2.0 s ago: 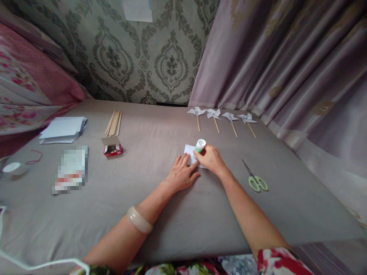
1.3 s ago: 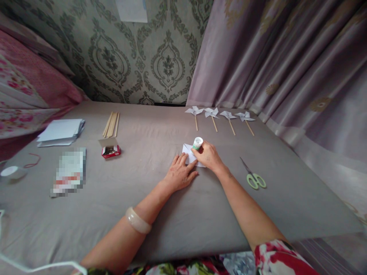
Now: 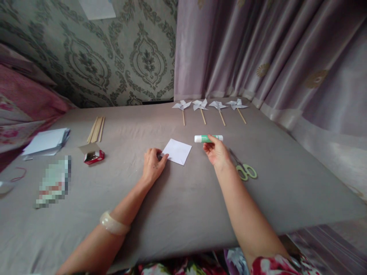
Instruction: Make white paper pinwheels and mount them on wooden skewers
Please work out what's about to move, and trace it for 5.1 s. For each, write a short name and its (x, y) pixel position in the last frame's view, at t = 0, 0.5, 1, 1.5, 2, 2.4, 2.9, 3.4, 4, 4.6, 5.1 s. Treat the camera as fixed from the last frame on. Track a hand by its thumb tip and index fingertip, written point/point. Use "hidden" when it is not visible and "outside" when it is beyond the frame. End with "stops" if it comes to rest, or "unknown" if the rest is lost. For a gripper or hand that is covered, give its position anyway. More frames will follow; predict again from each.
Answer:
white and green glue stick: (208, 139) (207, 139) (206, 138) (207, 134) (207, 133) (206, 134) (191, 141) (179, 143) (177, 144) (177, 144) (189, 135)
white paper square with diagonal cuts: (177, 151) (177, 152) (178, 149) (171, 141) (171, 141) (176, 150) (174, 153) (167, 155) (165, 155) (166, 155) (168, 154)
left hand: (167, 156)/(163, 154) (170, 154)/(164, 150) (168, 150)/(165, 148) (162, 147)/(162, 143) (163, 148)/(163, 145) (166, 150)/(164, 148) (172, 160)/(174, 161) (182, 171)/(179, 166) stops
right hand: (207, 134)/(210, 138) (207, 136)/(209, 138) (207, 135)/(209, 137) (209, 129)/(211, 133) (209, 129)/(211, 133) (208, 130)/(209, 134) (186, 142)/(190, 141) (174, 147)/(179, 146) (174, 150)/(176, 147) (174, 149)/(176, 147) (184, 135)/(189, 137)

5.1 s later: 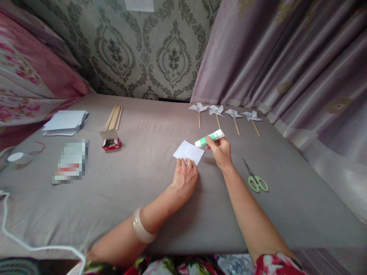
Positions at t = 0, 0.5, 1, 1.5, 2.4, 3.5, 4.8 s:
white and green glue stick: (209, 138) (205, 143) (201, 142) (194, 147) (172, 137) (131, 132) (125, 136)
left hand: (194, 171)/(193, 165) (194, 172)/(192, 167) (193, 149)/(188, 144) (196, 153)/(193, 146) (176, 141)/(172, 136) (136, 136)/(132, 132) (129, 141)/(125, 136)
right hand: (206, 137)/(208, 140) (199, 144)/(203, 144) (207, 141)/(207, 142) (197, 147)/(192, 148) (211, 144)/(209, 147) (208, 149)/(207, 149) (207, 150)/(206, 150)

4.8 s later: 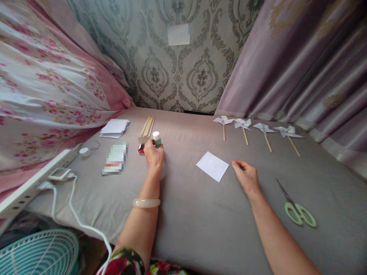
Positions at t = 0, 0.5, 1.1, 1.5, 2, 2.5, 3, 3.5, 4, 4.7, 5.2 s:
white paper square with diagonal cuts: (213, 166) (213, 166) (218, 165) (219, 165) (221, 161) (219, 160) (216, 163) stops
left hand: (159, 145)/(156, 141) (162, 153)/(157, 150) (198, 158)/(195, 159) (200, 162)/(197, 162) (202, 164)/(202, 168) (206, 164)/(203, 161) (202, 167)/(203, 169) (202, 171)/(206, 171) (207, 172)/(206, 175) stops
right hand: (233, 162)/(231, 163) (232, 161)/(231, 162) (216, 176)/(224, 158) (218, 179)/(221, 159) (225, 171)/(224, 159) (217, 172)/(215, 165) (213, 176)/(211, 176) (213, 176)/(211, 179) (215, 173)/(213, 177) stops

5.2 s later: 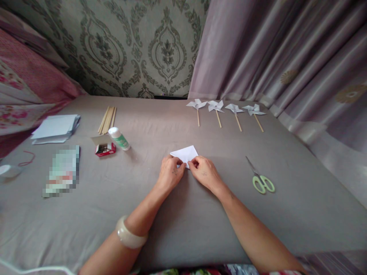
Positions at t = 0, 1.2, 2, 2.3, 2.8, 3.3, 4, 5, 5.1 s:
left hand: (184, 164)/(183, 165) (180, 171)/(183, 175) (184, 180)/(187, 176) (181, 175)/(185, 171) (181, 175)/(186, 168) (182, 174)/(186, 169) (182, 176)/(185, 173) stops
right hand: (190, 163)/(190, 167) (190, 163)/(190, 167) (189, 163)/(190, 167) (189, 163)/(190, 167) (190, 163)/(190, 166) (189, 163)/(190, 166) (203, 157)/(198, 156) (192, 166)/(191, 169) (192, 166)/(192, 169)

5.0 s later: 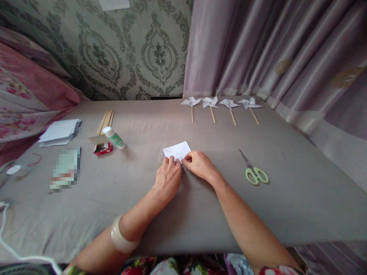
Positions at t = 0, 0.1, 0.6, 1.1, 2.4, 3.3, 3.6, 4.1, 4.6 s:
left hand: (175, 171)/(178, 167) (175, 171)/(178, 167) (174, 169)/(178, 164) (174, 168)/(179, 162) (172, 162)/(178, 157) (184, 167)/(186, 165) (182, 165)/(183, 167) (171, 158)/(175, 157) (168, 156)/(173, 154)
right hand: (184, 160)/(184, 164) (184, 161)/(184, 164) (183, 160)/(184, 164) (183, 159)/(184, 164) (187, 154)/(188, 157) (196, 153)/(195, 155) (196, 152)/(195, 153) (194, 156)/(188, 150) (182, 163)/(180, 159)

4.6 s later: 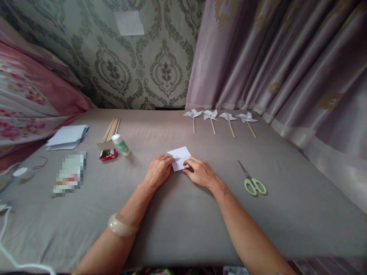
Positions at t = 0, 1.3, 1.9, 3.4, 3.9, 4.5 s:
left hand: (171, 164)/(176, 162) (173, 169)/(175, 169) (174, 170)/(173, 174) (173, 171)/(179, 167) stops
right hand: (184, 171)/(183, 167) (180, 170)/(180, 173) (182, 166)/(180, 169) stops

